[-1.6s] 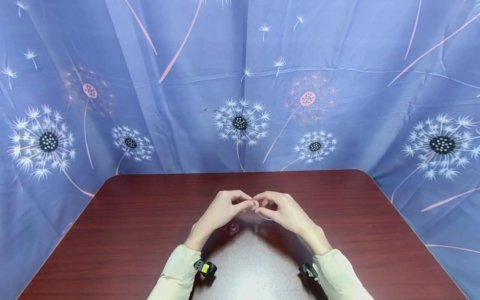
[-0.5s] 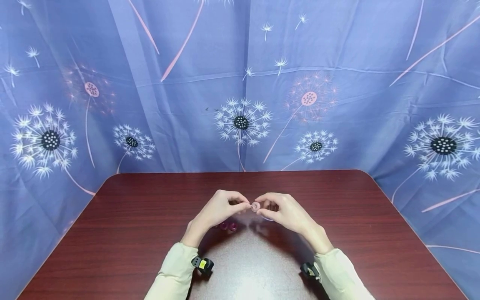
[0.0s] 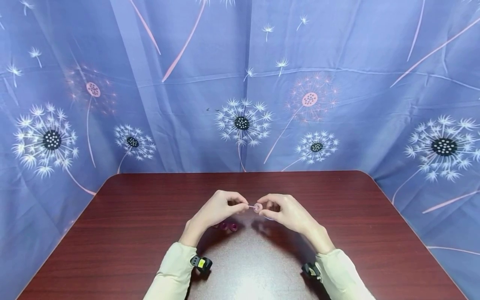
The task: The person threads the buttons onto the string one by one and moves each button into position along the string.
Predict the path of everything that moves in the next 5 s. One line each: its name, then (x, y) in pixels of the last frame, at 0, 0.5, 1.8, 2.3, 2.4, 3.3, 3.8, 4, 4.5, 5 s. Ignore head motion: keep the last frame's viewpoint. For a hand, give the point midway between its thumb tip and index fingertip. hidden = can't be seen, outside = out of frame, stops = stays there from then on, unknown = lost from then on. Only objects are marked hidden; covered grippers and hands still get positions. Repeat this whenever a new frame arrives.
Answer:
light pink button: (258, 208) (260, 209) (269, 214) (272, 216) (273, 217) (282, 219) stops
thin lavender string: (253, 207) (254, 207) (257, 209) (258, 210) (258, 210) (262, 212) (263, 212) (262, 217) stops
right hand: (261, 209) (263, 210) (270, 214) (274, 217) (275, 218) (283, 220) (287, 221) (289, 218) (280, 209) (274, 206)

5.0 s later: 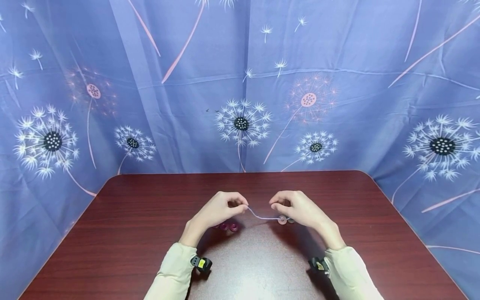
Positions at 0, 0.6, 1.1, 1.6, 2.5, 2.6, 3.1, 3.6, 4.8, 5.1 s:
thin lavender string: (262, 218) (262, 218) (253, 210) (253, 208) (254, 206) (254, 206) (254, 206) (266, 216) stops
left hand: (250, 208) (251, 208) (252, 208) (253, 209) (243, 205) (241, 205) (232, 206) (227, 209) (217, 216) (216, 216)
right hand: (273, 206) (263, 208) (255, 209) (256, 209) (258, 207) stops

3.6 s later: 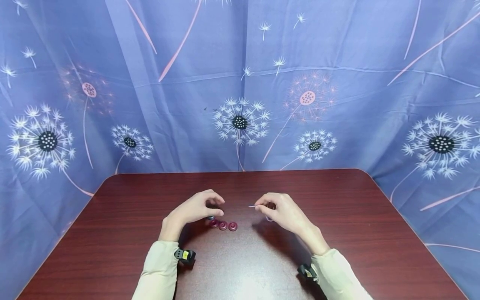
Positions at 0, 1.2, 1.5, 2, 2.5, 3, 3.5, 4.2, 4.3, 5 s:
dark blue button: (211, 217) (211, 217) (211, 217) (211, 215) (212, 213) (216, 205) (223, 203) (230, 200) (231, 200) (239, 201)
left hand: (225, 209) (215, 215) (215, 216) (214, 216) (214, 213) (221, 206) (227, 205) (233, 202) (234, 202) (243, 202)

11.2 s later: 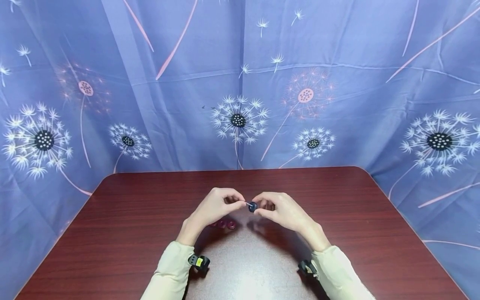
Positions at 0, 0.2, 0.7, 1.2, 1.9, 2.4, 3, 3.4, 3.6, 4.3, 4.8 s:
thin lavender string: (248, 204) (248, 205) (250, 206) (250, 208) (253, 209) (254, 211) (256, 211) (257, 214) (257, 214) (258, 213) (251, 209)
dark blue button: (253, 207) (254, 208) (257, 210) (260, 212) (264, 215) (268, 217) (273, 218) stops
right hand: (256, 208) (257, 209) (260, 211) (263, 212) (267, 216) (271, 218) (276, 219) (277, 215) (275, 210) (262, 206) (254, 208)

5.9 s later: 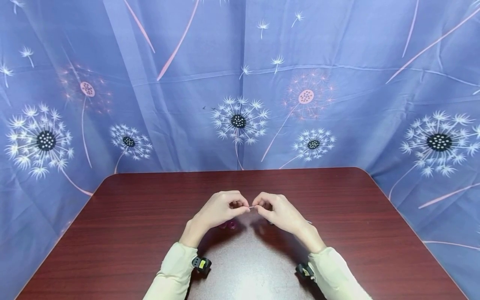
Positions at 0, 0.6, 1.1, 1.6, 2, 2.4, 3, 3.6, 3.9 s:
left hand: (251, 210) (249, 209) (245, 213) (240, 217) (238, 221) (235, 227) (235, 228) (236, 224) (238, 218)

